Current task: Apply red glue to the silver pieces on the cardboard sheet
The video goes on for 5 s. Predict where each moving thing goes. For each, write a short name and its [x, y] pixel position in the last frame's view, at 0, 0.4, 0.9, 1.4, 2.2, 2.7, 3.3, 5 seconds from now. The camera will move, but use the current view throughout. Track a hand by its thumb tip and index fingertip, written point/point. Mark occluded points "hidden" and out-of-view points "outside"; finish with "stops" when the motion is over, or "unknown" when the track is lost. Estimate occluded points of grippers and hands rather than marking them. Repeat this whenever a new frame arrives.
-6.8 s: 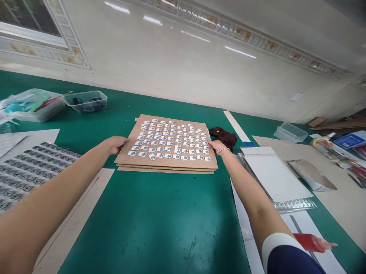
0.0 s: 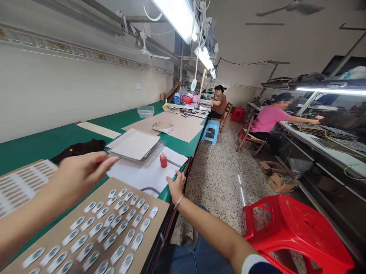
clear tub of tape rolls and tools: [170, 107] [170, 107] [170, 107] [170, 107] [164, 107] [163, 112] [165, 117] [162, 123]
left hand: [121, 156]/[115, 163] [173, 130]/[171, 130] [174, 127]/[170, 126] [173, 129]/[168, 128] [159, 111]/[159, 111] [158, 115]/[157, 117] [159, 121]/[158, 122] [157, 116]/[156, 117]
right hand: [158, 182]/[165, 175] [185, 134]/[184, 132] [178, 118]/[178, 119] [175, 116]/[174, 117] [173, 117]/[172, 118] [174, 117]/[173, 118] [174, 118]/[173, 118] [180, 129]/[178, 129]

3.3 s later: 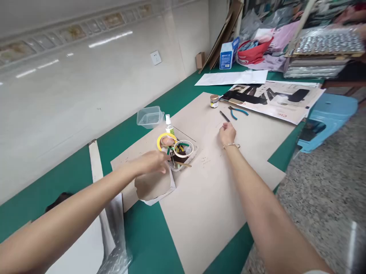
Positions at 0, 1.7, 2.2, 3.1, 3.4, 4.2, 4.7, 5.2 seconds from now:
left hand: [157, 165]/[159, 162] [161, 143]/[159, 142] outside unknown
right hand: [213, 130]/[212, 126] [215, 200]/[210, 197] [213, 242]/[211, 229] outside outside outside outside unknown

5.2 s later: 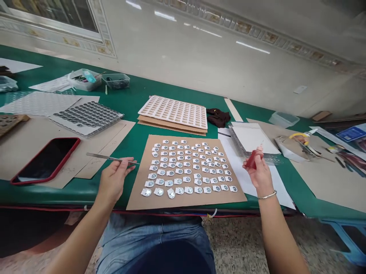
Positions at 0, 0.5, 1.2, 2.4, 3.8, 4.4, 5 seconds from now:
red glue bottle: [253, 159] [239, 136] [231, 142] [228, 140] [171, 145] [158, 155] [156, 157]
metal tweezers: [113, 158] [134, 125] [123, 133] [137, 135] [141, 188] [146, 192] [145, 191]
left hand: [118, 159]/[121, 162] [136, 129]/[137, 130] [131, 135]/[129, 137] [140, 137]/[139, 138] [137, 186]/[142, 178] [136, 188]/[143, 182] [136, 186]/[143, 182]
right hand: [246, 157]/[243, 154] [236, 138]/[232, 135] [232, 141]/[224, 145] [230, 137]/[224, 139] [162, 146]/[164, 146] [142, 162]/[149, 158] [140, 164]/[146, 160]

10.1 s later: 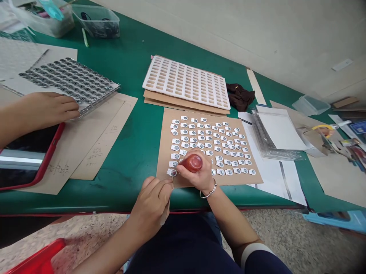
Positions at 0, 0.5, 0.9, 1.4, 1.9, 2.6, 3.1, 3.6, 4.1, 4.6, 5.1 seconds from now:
red glue bottle: [192, 163] [192, 164] [211, 175] [201, 180] [198, 180] [195, 182] [196, 185] [196, 184] stops
metal tweezers: [169, 200] [166, 200] [159, 188] [159, 187] [159, 187] [160, 188] [160, 188] [160, 187] [159, 187] [159, 185] [158, 183]
left hand: [157, 194]/[166, 191] [156, 192]/[161, 195] [155, 185]/[160, 184] [156, 183]/[160, 184] [155, 184]/[160, 184] [155, 184]/[160, 187] [156, 185]/[161, 187] [155, 184]/[160, 186] [155, 184]/[161, 185] [155, 183]/[160, 185] [155, 182]/[158, 183]
right hand: [166, 169]/[174, 162] [167, 171]/[176, 163] [194, 179]/[199, 165] [179, 184]/[188, 173] [177, 184]/[185, 173] [173, 188]/[182, 176] stops

